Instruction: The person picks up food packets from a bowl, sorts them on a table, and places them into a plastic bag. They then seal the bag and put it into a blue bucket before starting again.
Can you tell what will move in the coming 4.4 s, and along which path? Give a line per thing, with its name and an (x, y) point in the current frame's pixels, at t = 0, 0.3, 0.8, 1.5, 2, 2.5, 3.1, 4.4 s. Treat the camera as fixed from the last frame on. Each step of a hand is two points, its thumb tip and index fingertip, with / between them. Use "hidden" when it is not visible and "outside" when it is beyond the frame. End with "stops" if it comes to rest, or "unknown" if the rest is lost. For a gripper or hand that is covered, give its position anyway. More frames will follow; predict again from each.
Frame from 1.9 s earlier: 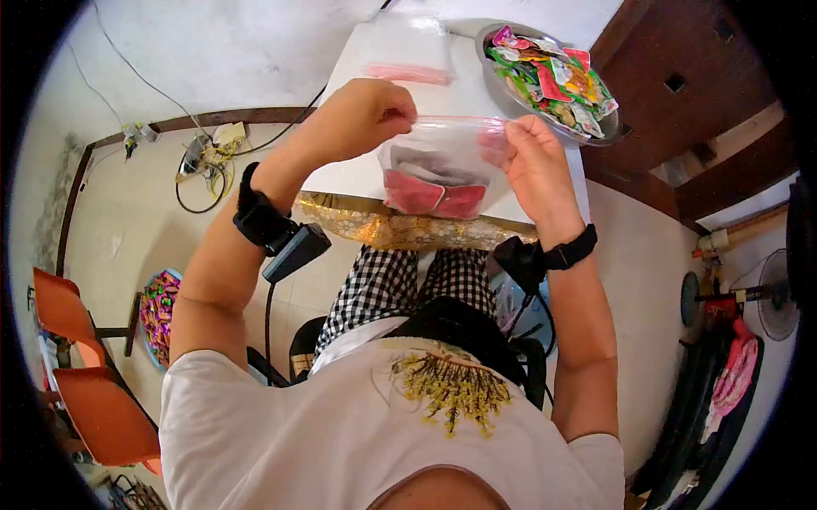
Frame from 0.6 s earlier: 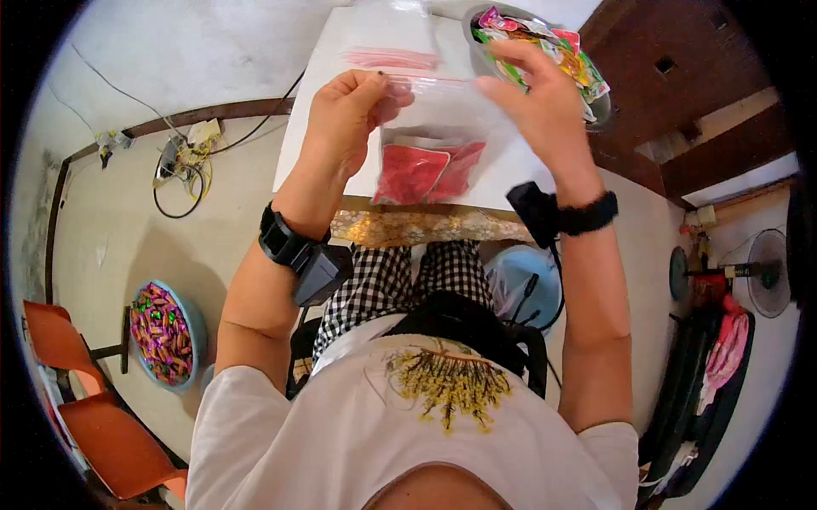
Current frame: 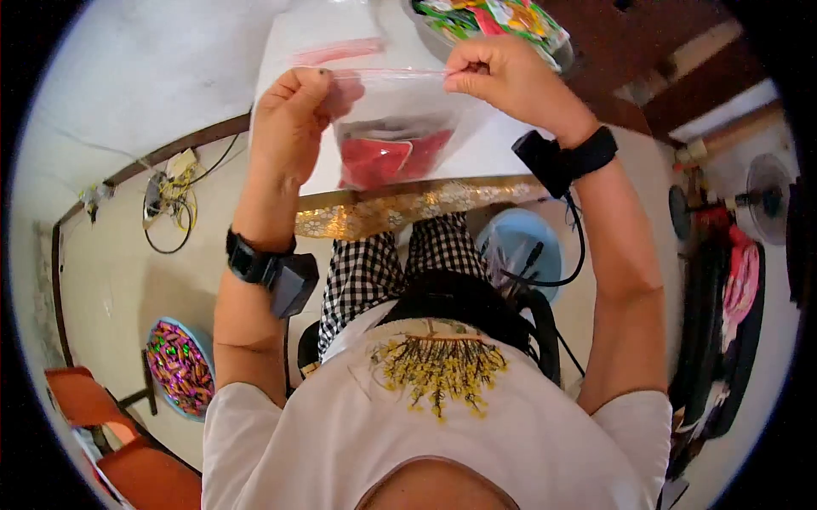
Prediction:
clear zip bag filled with red packets: (393, 131) (604, 190) (584, 243) (540, 267) (538, 268) (525, 256) (511, 249) (506, 257)
left hand: (315, 75)/(322, 83) (373, 83)/(376, 75) (373, 157)/(369, 136) (368, 152)/(366, 131) (369, 153)/(364, 133) (378, 155)/(375, 133) unknown
right hand: (447, 83)/(455, 77) (628, 137)/(625, 134) (594, 242)/(596, 245) (542, 277)/(541, 281) (547, 277)/(548, 279) (540, 245)/(541, 250) (522, 243)/(520, 240) (576, 207)/(578, 204)

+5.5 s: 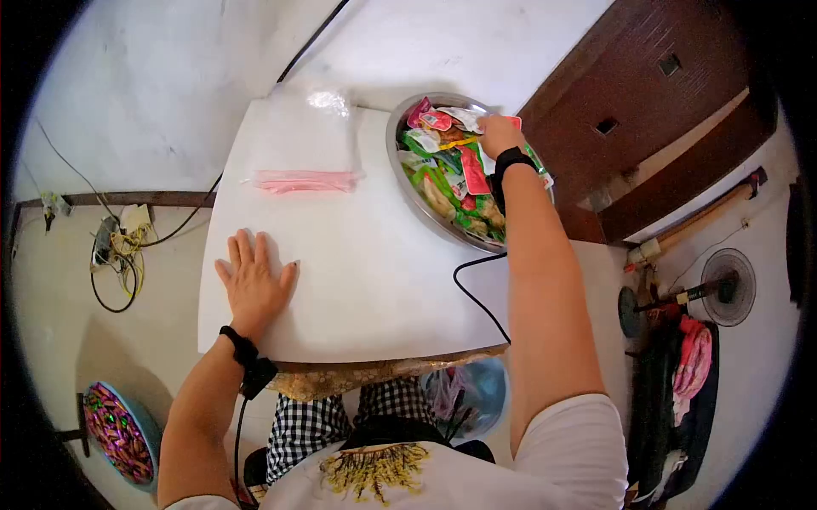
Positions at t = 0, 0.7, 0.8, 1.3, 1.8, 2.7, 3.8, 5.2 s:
purple and white snack packet: hidden (443, 134) (388, 216) (331, 263) (315, 266) stops
red and white snack packet: (474, 170) (474, 170) (474, 170) (474, 170) (474, 170) (494, 168) (330, 254) (330, 254)
red and white snack packet: (437, 120) (437, 120) (437, 120) (437, 120) (437, 120) (437, 120) (437, 120) (413, 225)
right hand: (486, 130)/(481, 126) (502, 133)/(489, 144) (444, 207)/(435, 213) (359, 286)/(365, 279) (483, 194)/(480, 192) (518, 166)/(518, 163) (416, 225)/(418, 211) (427, 225)/(428, 209)

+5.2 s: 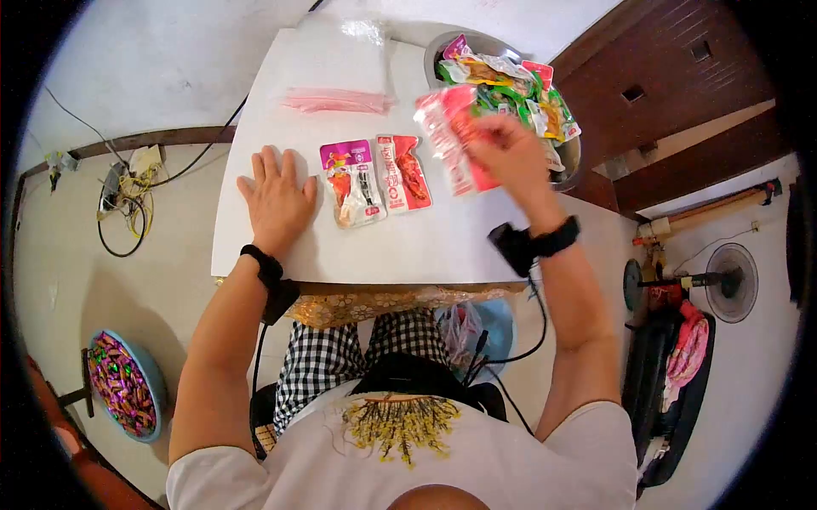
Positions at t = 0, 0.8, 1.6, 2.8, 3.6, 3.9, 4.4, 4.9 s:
red and white snack packet: (405, 172) (405, 172) (405, 172) (405, 172) (405, 172) (405, 172) (363, 174) (370, 166)
red and white snack packet: (457, 140) (396, 160) (402, 168) (402, 168) (402, 168) (402, 168) (394, 160) (411, 163)
purple and white snack packet: (457, 50) (457, 50) (457, 50) (457, 50) (398, 59) (271, 200) (278, 188) (283, 166)
yellow snack packet: (480, 71) (480, 71) (482, 55) (501, 137) stops
left hand: (307, 181)/(285, 152) (311, 178)/(285, 150) (311, 182)/(288, 155) (313, 184)/(288, 155) (301, 172)/(284, 154) (242, 196)/(266, 184) (261, 199)/(263, 180) (324, 227)/(331, 180)
right hand: (470, 143)/(472, 127) (395, 193)/(391, 166) (497, 60)/(497, 58) (477, 80)/(471, 78) (450, 99)/(425, 78) (315, 218)/(287, 207) (377, 199)/(371, 168) (381, 227)/(377, 182)

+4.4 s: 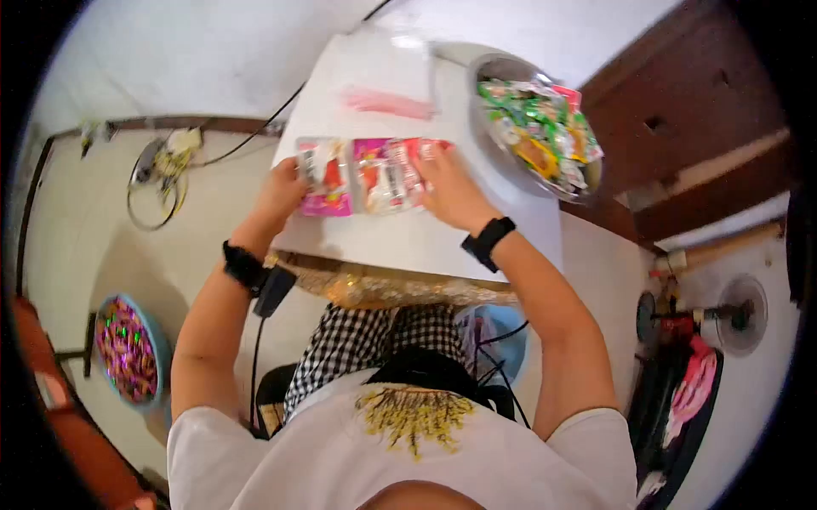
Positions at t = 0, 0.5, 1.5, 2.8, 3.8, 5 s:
red and white snack packet: (435, 161) (447, 165) (454, 173) stops
purple and white snack packet: (324, 176) (334, 155) (345, 149) stops
clear zip bag with pink seal: hidden hidden hidden hidden (381, 71) (443, 223)
left hand: (309, 181)/(312, 165) (365, 214)/(377, 172) (379, 289)/(398, 238) (378, 287)/(396, 238) (378, 285)/(395, 238) (422, 278)/(443, 263)
right hand: (418, 193)/(415, 165) (417, 220)/(418, 179) (405, 108)/(410, 96) (417, 72)/(421, 75) (397, 95)/(399, 99) (448, 269)/(451, 273)

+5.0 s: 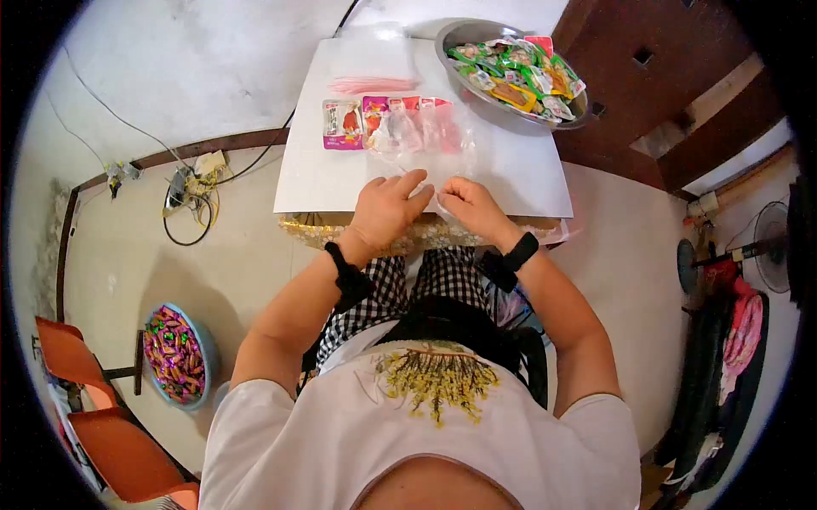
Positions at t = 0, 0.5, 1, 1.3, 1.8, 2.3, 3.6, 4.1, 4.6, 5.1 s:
purple and white snack packet: (342, 124) (342, 124) (342, 124) (343, 125) (332, 132) (394, 222) (433, 161) (463, 151) stops
clear zip bag with pink seal: (424, 156) (450, 163) (446, 153) (449, 154) (441, 159) (435, 160) (448, 169) (460, 171) (482, 164) (477, 161)
left hand: (415, 205)/(429, 188) (430, 225)/(437, 211) (420, 229)/(420, 219) (336, 141)/(315, 137) (322, 135)/(323, 134) (370, 214)/(377, 216) (432, 192)/(433, 176) (407, 200)/(427, 166) (442, 168)/(445, 165) (420, 164)/(411, 134)
right hand: (439, 197)/(444, 202) (487, 182)/(491, 182) (478, 202)/(479, 197) (471, 200)/(469, 194) (458, 205)/(456, 199) (446, 203)/(444, 192) (444, 223)/(444, 212) (449, 224)/(447, 217) (454, 226)/(453, 217) (466, 218)/(463, 206)

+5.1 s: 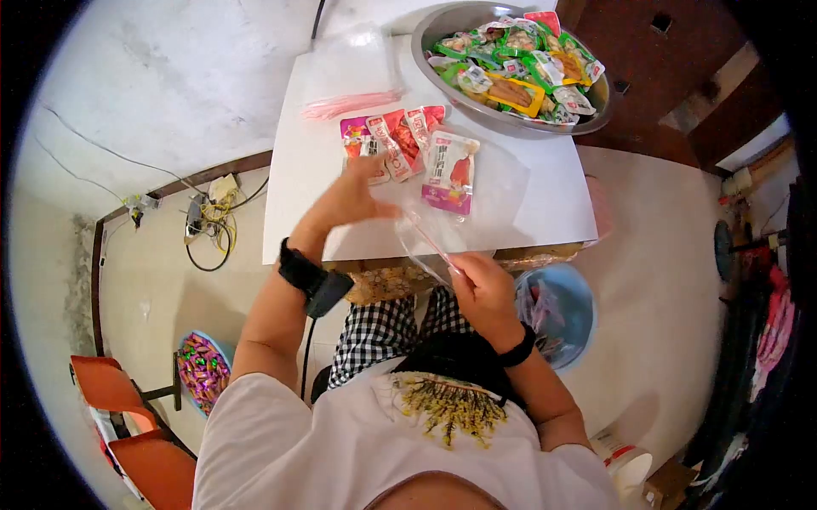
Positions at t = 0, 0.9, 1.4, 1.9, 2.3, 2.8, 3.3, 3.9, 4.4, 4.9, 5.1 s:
purple and white snack packet: (361, 147) (307, 175) (411, 272) (455, 215) (503, 208) (508, 191) stops
red and white snack packet: (394, 144) (394, 144) (394, 144) (394, 144) (394, 144) (394, 144) (394, 137) (335, 212) (446, 242) (462, 177) (467, 164)
clear zip bag with pink seal: (466, 198) (462, 220) (472, 222) (498, 207) (501, 207) (484, 202) (477, 206) (476, 217) (480, 214) (482, 209) (480, 204)
left hand: (401, 205)/(388, 168) (318, 196)/(284, 176) (378, 296)/(387, 273) (432, 237)/(438, 221) (493, 230)/(507, 216) (405, 195)/(405, 202) (404, 165)/(386, 160) (315, 234)/(320, 217) (432, 265)/(443, 238) (453, 221)/(456, 199) (458, 219)/(457, 189)
right hand: (456, 272)/(452, 256) (455, 280)/(458, 271) (457, 276)/(459, 265) (499, 268)/(500, 255) (483, 277)/(483, 265) (486, 269)/(487, 261) (468, 276)/(469, 269) (475, 263)/(477, 256) (470, 266)/(472, 254) (457, 274)/(458, 263) (455, 275)/(454, 265)

